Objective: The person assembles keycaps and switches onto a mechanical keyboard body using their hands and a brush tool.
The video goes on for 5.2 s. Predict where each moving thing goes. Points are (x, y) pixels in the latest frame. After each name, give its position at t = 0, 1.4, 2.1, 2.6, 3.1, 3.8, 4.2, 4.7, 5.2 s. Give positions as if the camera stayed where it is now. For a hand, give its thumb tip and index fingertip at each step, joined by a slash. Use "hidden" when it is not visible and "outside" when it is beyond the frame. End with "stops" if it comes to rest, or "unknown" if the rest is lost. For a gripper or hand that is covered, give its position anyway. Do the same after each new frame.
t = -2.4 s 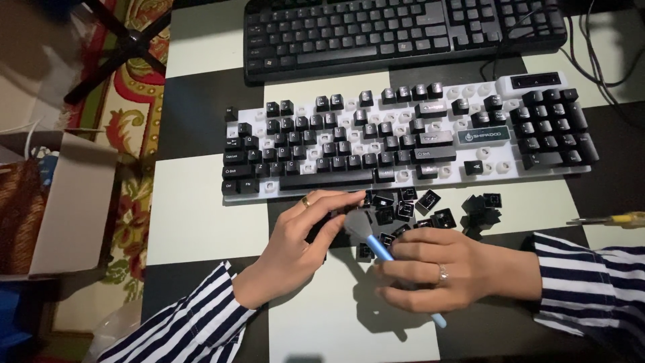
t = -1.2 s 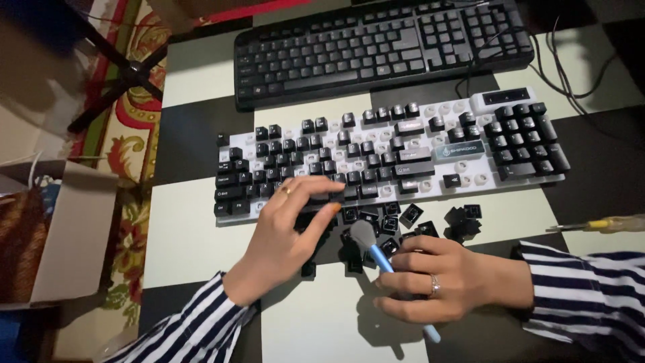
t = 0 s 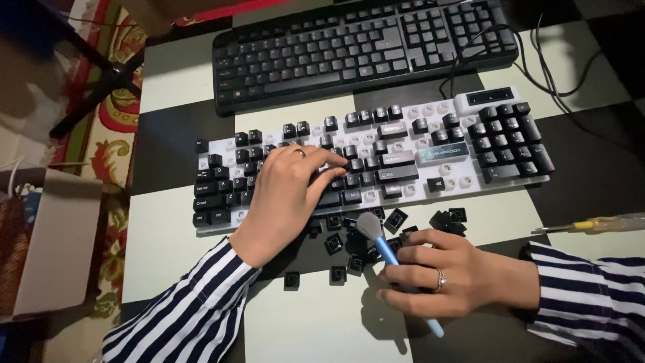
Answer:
left hand: (340, 174)/(338, 166) (334, 173)/(342, 164) (342, 194)/(345, 169) (326, 232)/(338, 211) (329, 236)/(333, 215) (333, 234)/(340, 213) (340, 240)/(347, 215) (312, 236)/(315, 217) (304, 259)/(299, 223)

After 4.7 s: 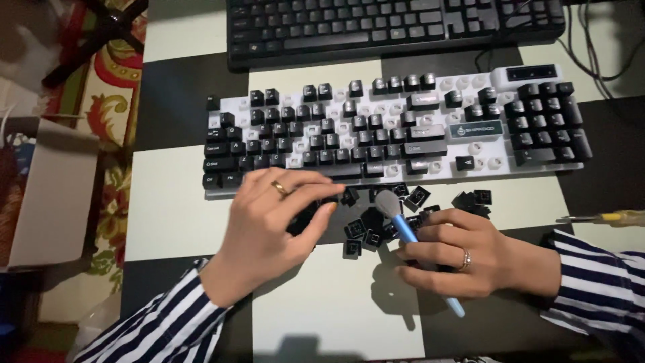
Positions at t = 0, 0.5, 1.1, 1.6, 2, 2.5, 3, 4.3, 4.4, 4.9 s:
blue-handled brush: (416, 249) (416, 250) (415, 251) (413, 254) (377, 280) (382, 269) (378, 266) (380, 264) stops
left hand: (330, 209)/(334, 190) (318, 233)/(314, 195) (334, 228)/(332, 204) (338, 226)/(336, 210) (333, 219)/(335, 206) (326, 225)/(333, 200) (326, 228)/(338, 203) (328, 226)/(349, 189) stops
right hand: (416, 265)/(401, 266) (414, 269)/(401, 266) (413, 272)/(400, 267) (416, 278)/(399, 272) (376, 307)/(366, 302) (379, 289)/(372, 289) (380, 290)/(370, 287) (375, 288)/(371, 287) (381, 287)/(374, 285) (382, 285)/(371, 284)

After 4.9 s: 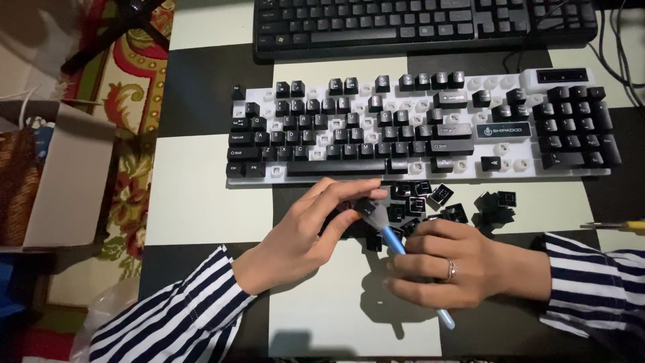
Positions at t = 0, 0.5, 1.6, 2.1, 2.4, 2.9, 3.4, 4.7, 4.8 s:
left hand: (354, 219)/(377, 182) (354, 220)/(377, 183) (362, 226)/(370, 177) (357, 224)/(373, 179) (360, 223)/(375, 179) (358, 224)/(375, 181) (356, 224)/(375, 181) (353, 218)/(372, 189) (345, 209)/(369, 193)
right hand: (402, 281)/(392, 278) (402, 286)/(396, 283) (401, 284)/(398, 282) (399, 281)/(396, 286) (401, 274)/(397, 286) (399, 281)/(394, 290) (399, 299)/(394, 294) stops

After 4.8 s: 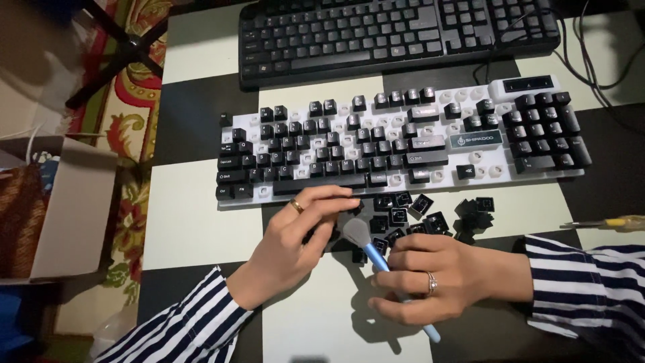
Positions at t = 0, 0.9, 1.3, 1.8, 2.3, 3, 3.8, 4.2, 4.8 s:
blue-handled brush: (388, 275) (415, 253) (412, 253) (411, 252) (409, 250) (408, 252) (403, 285) (405, 276) (405, 273)
black keycap: (352, 209) (376, 113) (375, 118) stops
left hand: (330, 220)/(351, 204) (364, 120)/(381, 108) (369, 117)/(384, 113) (360, 113)/(371, 118) (315, 233)/(324, 208) (333, 207)/(346, 182) (344, 223)/(350, 197) (349, 260)/(339, 194) (336, 241)/(341, 223)
right hand: (385, 300)/(378, 298) (412, 275)/(404, 273) (412, 273)/(402, 272) (412, 276)/(399, 271) (407, 269)/(397, 268) (407, 274)/(395, 271) (403, 305)/(394, 305) (404, 296)/(392, 295) (401, 290)/(390, 290)

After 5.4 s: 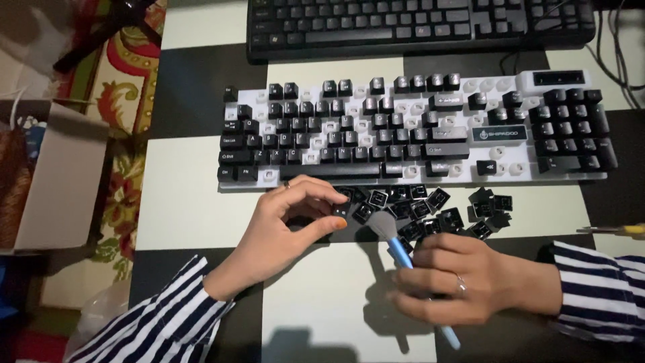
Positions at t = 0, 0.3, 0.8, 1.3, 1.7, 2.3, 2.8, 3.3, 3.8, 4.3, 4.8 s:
blue-handled brush: (411, 275) (400, 283) (407, 277) (406, 278) (404, 280) (406, 270) (401, 274) (404, 281) (404, 276) (400, 281) (408, 276)
black keycap: (341, 210) (352, 224) (356, 227) (354, 223) (351, 223) (353, 221) (351, 221) (355, 225) stops
left hand: (338, 223)/(343, 207) (346, 236)/(362, 218) (349, 240)/(362, 206) (349, 236)/(362, 206) (347, 236)/(362, 208) (346, 232)/(357, 203) (346, 234)/(356, 203) (347, 236)/(358, 201) (349, 236)/(359, 203) (344, 232)/(355, 199) (350, 240)/(359, 205)
right hand: (412, 301)/(395, 293) (404, 314)/(392, 299) (409, 306)/(395, 296) (406, 303)/(397, 297) (406, 312)/(398, 302) (405, 293)/(396, 292) (405, 309)/(393, 296) (404, 310)/(392, 299) (406, 302)/(393, 295) (402, 310)/(390, 299) (407, 300)/(396, 296)

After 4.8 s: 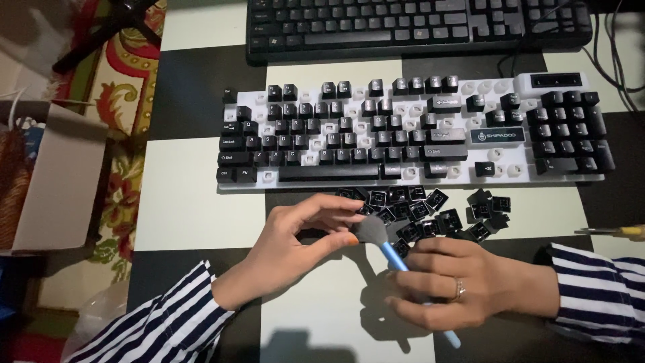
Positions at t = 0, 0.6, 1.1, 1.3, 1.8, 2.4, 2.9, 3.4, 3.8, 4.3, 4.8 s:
blue-handled brush: (407, 277) (410, 285) (407, 277) (408, 277) (405, 277) (411, 286) (409, 276) (417, 275) (420, 275) (414, 259) (404, 257)
black keycap: (354, 228) (342, 175) (352, 108) (351, 108) (352, 108) (354, 112) (357, 114) (352, 121) stops
black keycap: hidden hidden hidden hidden hidden hidden hidden hidden hidden (358, 192) (360, 219)
left hand: (349, 242)/(358, 207) (340, 189)/(345, 171) (355, 111)/(354, 105) (357, 112)/(353, 109) (346, 120)/(349, 110) (347, 136)/(350, 119) (352, 146)/(355, 120) (379, 196)/(404, 183) (382, 207)/(409, 195) (347, 189)/(360, 188) (347, 212)/(359, 209)
right hand: (407, 302)/(395, 298) (411, 306)/(398, 300) (407, 305)/(396, 298) (405, 307)/(396, 299) (410, 311)/(396, 299) (411, 308)/(397, 301) (409, 297)/(399, 290) (428, 293)/(412, 294) (427, 297)/(415, 293) (414, 287)/(402, 279) (388, 276)/(385, 283)

